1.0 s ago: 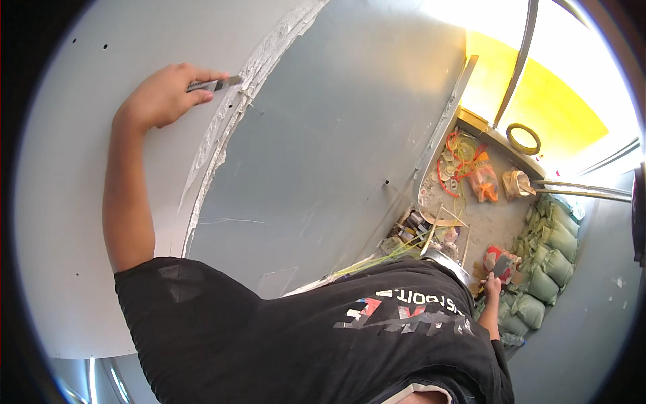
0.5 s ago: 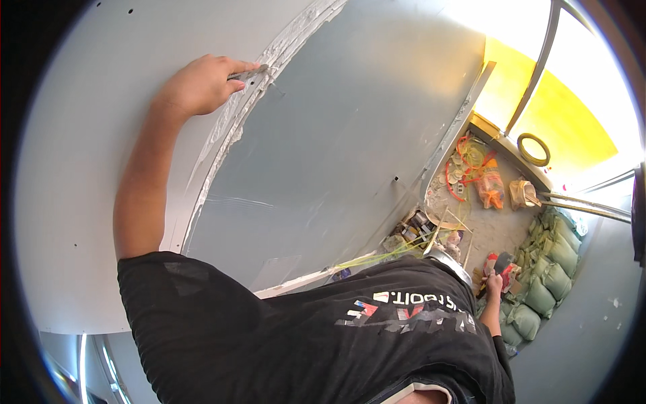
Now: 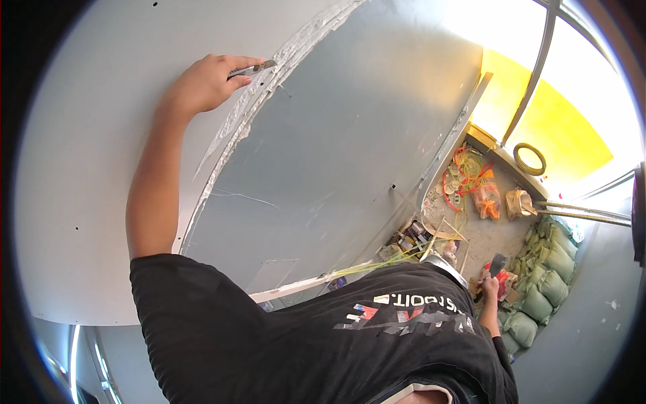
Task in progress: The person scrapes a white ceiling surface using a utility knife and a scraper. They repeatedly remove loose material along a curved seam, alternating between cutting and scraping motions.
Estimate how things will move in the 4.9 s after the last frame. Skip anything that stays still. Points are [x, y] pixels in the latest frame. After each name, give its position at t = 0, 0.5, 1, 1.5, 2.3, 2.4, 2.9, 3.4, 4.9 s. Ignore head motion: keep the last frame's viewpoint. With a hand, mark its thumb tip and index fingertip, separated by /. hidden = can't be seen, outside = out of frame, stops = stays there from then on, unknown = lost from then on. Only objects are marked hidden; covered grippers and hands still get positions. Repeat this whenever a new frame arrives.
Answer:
silver utility knife: [250, 70] [257, 69] [261, 66] [240, 101] [251, 75] [237, 103] [255, 72] [254, 80] [246, 75]
left hand: [245, 78]/[257, 62] [254, 76]/[261, 65] [257, 71]/[265, 60] [237, 103]/[245, 86] [245, 82]/[252, 68] [233, 106]/[242, 92] [252, 77]/[261, 65] [248, 86]/[255, 73] [240, 80]/[251, 68]
right hand: [489, 271]/[483, 277] [489, 277]/[483, 282] [488, 272]/[484, 278] [488, 268]/[484, 276] [488, 272]/[485, 281] [491, 271]/[487, 280] [494, 270]/[490, 277] [484, 269]/[482, 277] [499, 263]/[493, 270]

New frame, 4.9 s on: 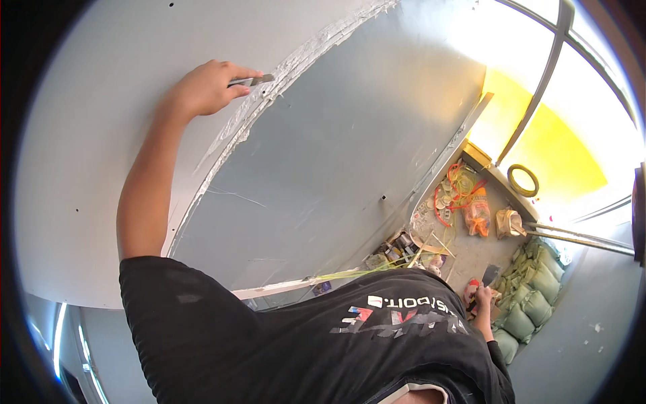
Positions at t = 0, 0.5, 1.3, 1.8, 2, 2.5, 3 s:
silver utility knife: [250, 81] [259, 97] [376, 231] [350, 223] [355, 217] [441, 187] [392, 201]
scraper with black and yellow handle: [489, 279] [491, 272] [377, 212] [333, 246] [333, 239] [214, 221] [78, 231]
left hand: [244, 85]/[256, 74] [249, 104]/[258, 94] [379, 233]/[389, 239] [334, 240]/[362, 242] [341, 237]/[365, 250] [227, 234]/[223, 219] [67, 225]/[58, 222]
right hand: [482, 280]/[475, 287] [483, 278]/[479, 284] [397, 232]/[389, 212] [367, 227]/[362, 221] [360, 225]/[351, 228] [442, 187]/[439, 194] [395, 212]/[395, 197]

